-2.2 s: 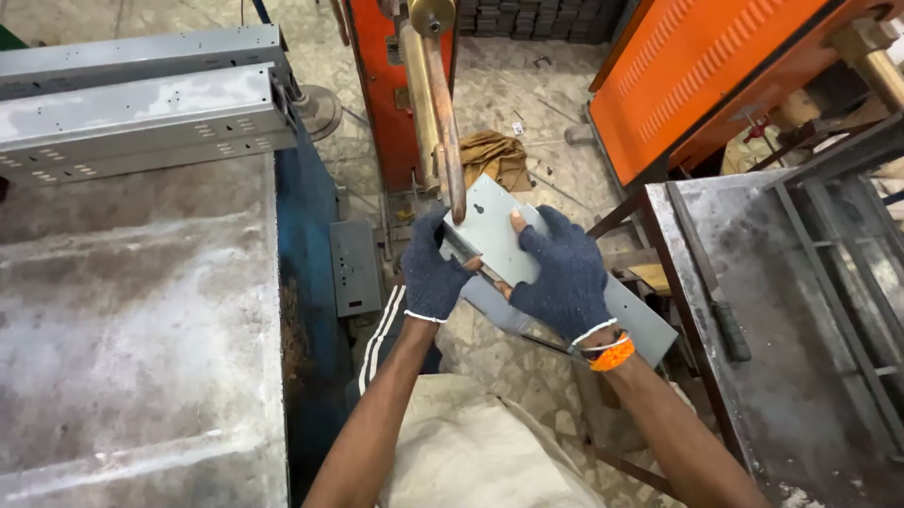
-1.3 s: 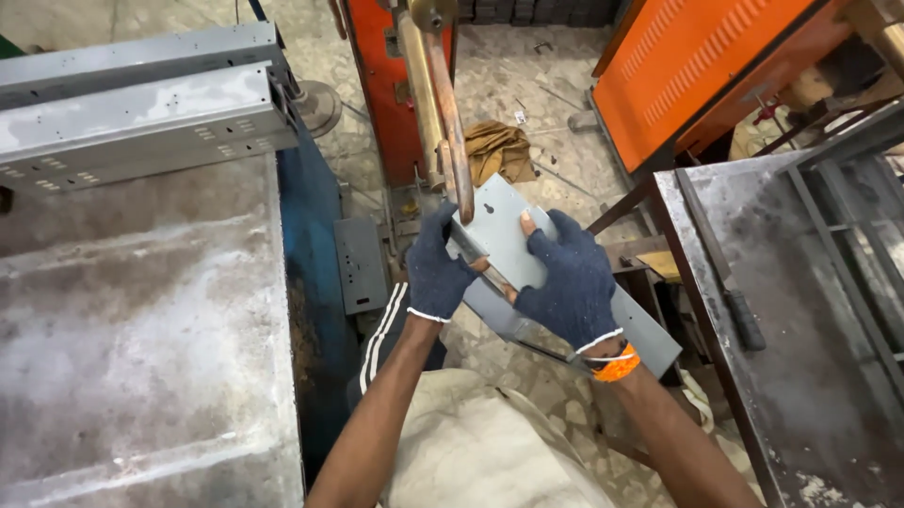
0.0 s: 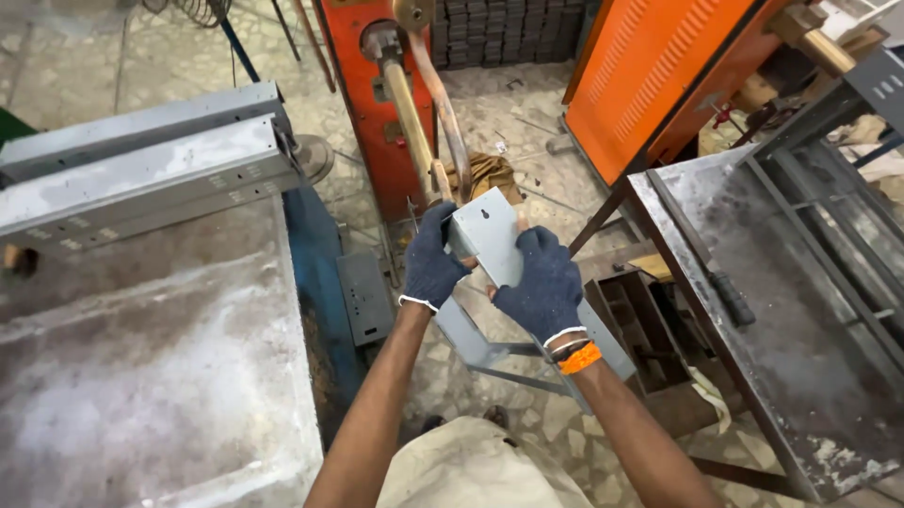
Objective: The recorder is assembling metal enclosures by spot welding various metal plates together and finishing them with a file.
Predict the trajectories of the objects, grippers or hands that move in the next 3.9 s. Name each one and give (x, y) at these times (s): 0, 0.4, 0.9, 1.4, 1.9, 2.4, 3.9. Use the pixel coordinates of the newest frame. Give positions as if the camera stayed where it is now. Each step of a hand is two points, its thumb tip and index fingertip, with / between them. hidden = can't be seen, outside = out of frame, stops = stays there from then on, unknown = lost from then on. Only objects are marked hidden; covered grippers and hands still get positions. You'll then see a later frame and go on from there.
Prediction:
grey sheet-metal enclosure frame: (520, 296) (523, 314) (560, 344) (604, 326) (598, 312) (522, 312) (463, 322)
small flat metal strip: hidden hidden hidden (449, 270) (465, 254) (581, 294) hidden
left hand: (479, 257)/(452, 207) (472, 278)/(446, 226) (448, 320)/(453, 273) (447, 285)/(451, 296) (464, 272)/(467, 290) (587, 299)/(577, 271) (346, 254)/(352, 270)
right hand: (491, 288)/(525, 212) (490, 307)/(532, 225) (517, 350)/(539, 267) (624, 357)/(674, 251) (689, 335)/(749, 225) (598, 318)/(604, 280) (538, 296)/(552, 295)

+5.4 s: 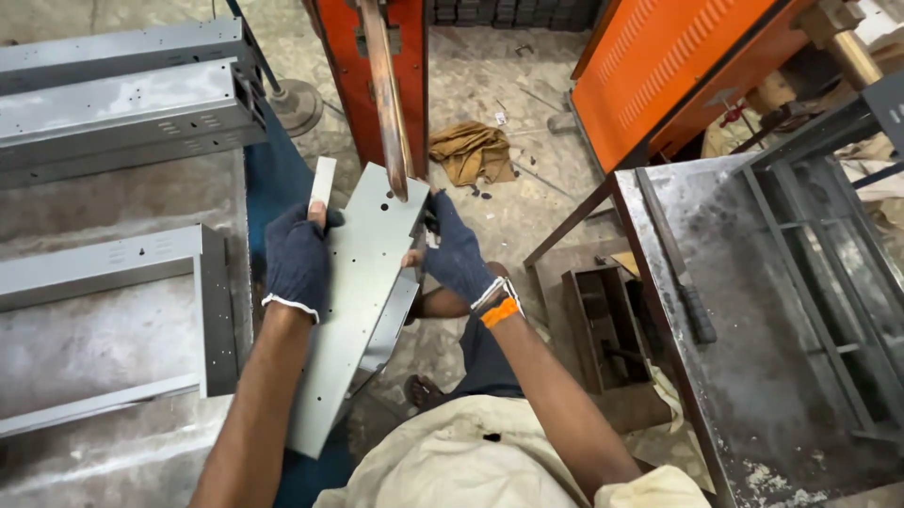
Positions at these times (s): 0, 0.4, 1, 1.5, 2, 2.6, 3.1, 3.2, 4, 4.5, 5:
grey sheet-metal enclosure frame: (362, 299) (360, 283) (368, 284) (358, 274) (358, 277) (357, 276) (357, 276) (357, 277) (359, 281) (348, 291) (351, 284)
small flat metal strip: (322, 186) (320, 177) (341, 203) (375, 251) (439, 192) (432, 171) hidden hidden hidden (433, 181) (416, 195)
left hand: (320, 201)/(338, 222) (320, 194)/(338, 213) (331, 218)/(335, 236) (369, 258)/(361, 202) (352, 193)/(347, 180) (359, 193)/(349, 181) (359, 193)/(349, 184) (359, 195)/(351, 185) (360, 191)/(356, 183) (348, 202)/(343, 193) (349, 208)/(340, 203)
right hand: (397, 261)/(430, 184) (401, 242)/(418, 180) (423, 249)/(437, 244) (398, 260)/(399, 254) (450, 206)/(448, 191) (432, 179)/(420, 172) (423, 164)/(411, 163) (421, 168)/(409, 165) (439, 184)/(417, 178) (387, 231)/(414, 187) (415, 204)/(403, 194)

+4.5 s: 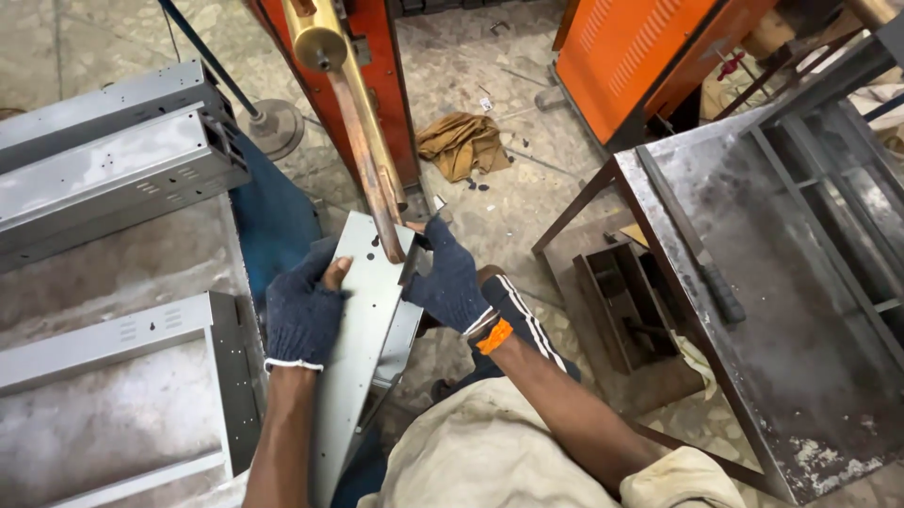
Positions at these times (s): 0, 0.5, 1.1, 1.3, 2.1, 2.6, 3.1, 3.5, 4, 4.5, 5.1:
grey sheet-metal enclosure frame: (360, 346) (362, 336) (365, 340) (362, 344) (357, 341) (356, 334) (369, 331) (371, 339) (311, 338) (319, 334) (365, 405)
small flat metal strip: (428, 214) (413, 230) (418, 231) (421, 231) (421, 238) (421, 235) (419, 242) (418, 249) (417, 258) (425, 258) (452, 297)
left hand: (344, 256)/(337, 245) (346, 261)/(336, 253) (351, 259)/(341, 255) (354, 258)/(343, 253) (352, 258)/(343, 249) (356, 259)/(346, 253) (356, 246)/(349, 240) (359, 250)/(348, 242) (351, 241)/(326, 233) (355, 248)/(336, 242) (366, 300)/(364, 317)
right hand: (389, 275)/(409, 224) (413, 240)/(399, 230) (416, 238)/(410, 232) (423, 243)/(414, 230) (395, 279)/(409, 228) (399, 275)/(411, 229) (442, 211)/(409, 214) (412, 263)/(420, 214) (414, 292)/(416, 248) (427, 276)/(425, 261) (460, 307)/(461, 301)

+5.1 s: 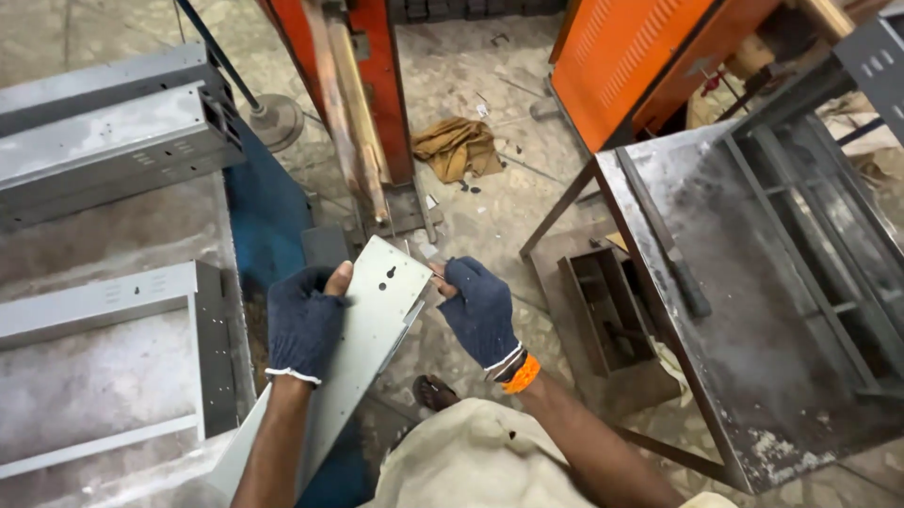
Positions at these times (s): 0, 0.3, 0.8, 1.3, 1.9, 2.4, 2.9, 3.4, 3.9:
grey sheet-metal enclosure frame: (339, 367) (366, 394) (466, 449) (517, 416) (722, 414) (808, 304) (837, 247) (827, 256) (840, 265)
small flat metal strip: (431, 268) (498, 286) (566, 395) (637, 415) (550, 239) (620, 232) (686, 235) (667, 242) (620, 259)
left hand: (347, 265)/(345, 283) (409, 291)/(399, 313) (544, 402)/(542, 384) (660, 418)/(638, 409) (579, 230)/(570, 234) (646, 222)/(635, 235) (709, 229)/(696, 243) (690, 237)/(676, 250) (642, 254)/(629, 269)
right hand: (438, 278)/(440, 272) (517, 295)/(528, 305) (599, 402)/(591, 388) (617, 497)/(618, 476) (724, 368)/(778, 380) (786, 209)/(838, 231) (794, 172)/(833, 146) (803, 169)/(826, 149) (803, 168)/(833, 145)

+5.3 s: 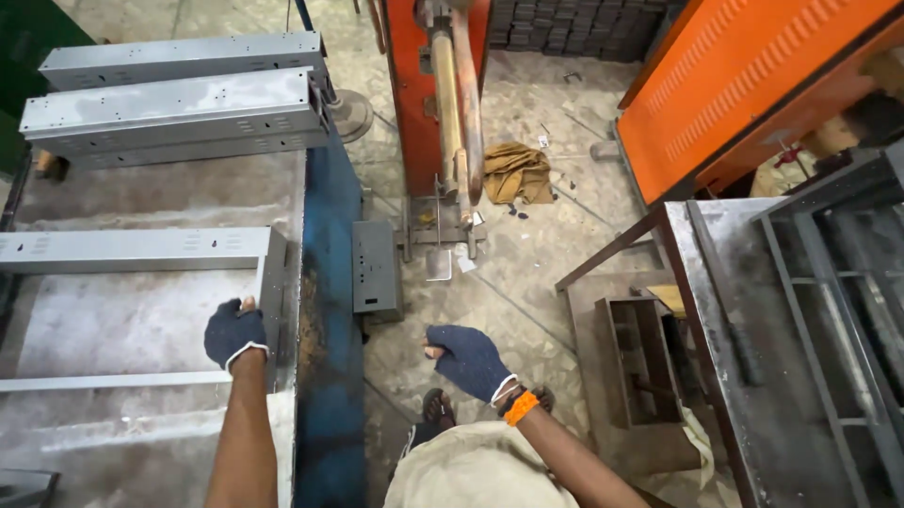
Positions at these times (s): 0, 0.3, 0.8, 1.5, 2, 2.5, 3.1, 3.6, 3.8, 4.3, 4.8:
grey sheet-metal enclosure frame: (134, 310) (149, 312) (282, 337) (590, 326) (584, 355) (522, 295) (511, 291) (521, 288) (519, 282) (517, 276) (523, 275)
small flat metal strip: hidden hidden hidden hidden hidden hidden hidden (386, 231) (397, 208) (443, 199) (447, 191)
left hand: (249, 298)/(236, 300) (280, 320)/(270, 333) (442, 355)/(435, 350) (576, 351)/(571, 336) (557, 338)/(552, 336) (506, 300)/(504, 289) (508, 310)/(506, 300) (409, 237)/(419, 228) (415, 227)/(425, 220) (432, 208)/(434, 195) (438, 199)/(440, 186)
right hand: (432, 351)/(429, 338) (439, 367)/(439, 354) (470, 337)/(473, 321) (612, 303)/(590, 278) (581, 329)/(557, 310) (518, 261)/(497, 250) (473, 279)/(529, 196) (488, 278)/(543, 223) (486, 272)/(543, 220) (490, 270)/(549, 211) (492, 270)/(549, 206)

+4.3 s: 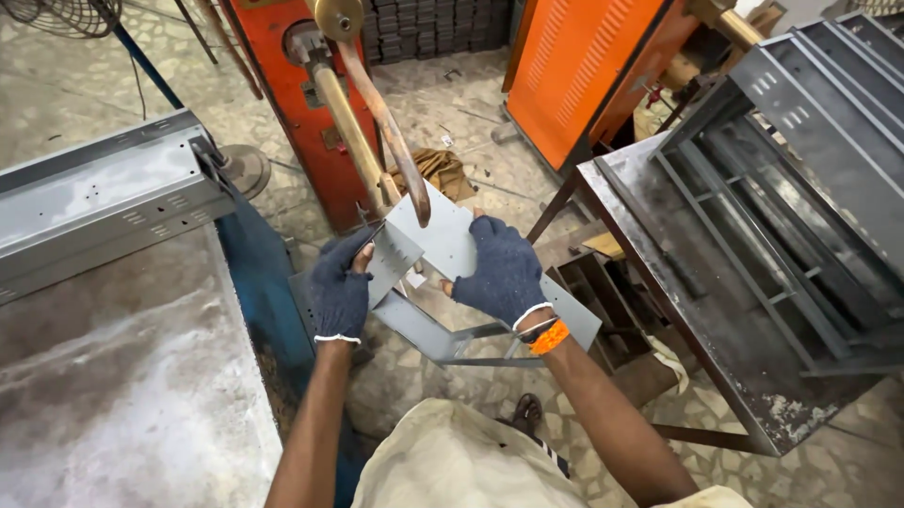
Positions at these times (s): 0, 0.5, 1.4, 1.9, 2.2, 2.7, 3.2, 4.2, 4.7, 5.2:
grey sheet-metal enclosure frame: (473, 282) (478, 280) (472, 282) (474, 284) (478, 281) (480, 286) (485, 285) (503, 287) stops
left hand: (369, 246)/(366, 232) (371, 235)/(369, 222) (413, 232)/(390, 199) (427, 267)/(380, 207) (430, 238)/(388, 209) (364, 223)/(378, 221) (419, 268)/(377, 215) (426, 238)/(393, 225) (421, 254)/(395, 226) (427, 260)/(396, 231)
right hand: (446, 286)/(481, 211) (448, 285)/(479, 206) (448, 284)/(477, 206) (443, 283)/(476, 203) (444, 286)/(476, 207) (447, 289)/(476, 210) (448, 288)/(471, 214) (460, 285)/(472, 204) (459, 286)/(473, 202) (446, 291)/(470, 196)

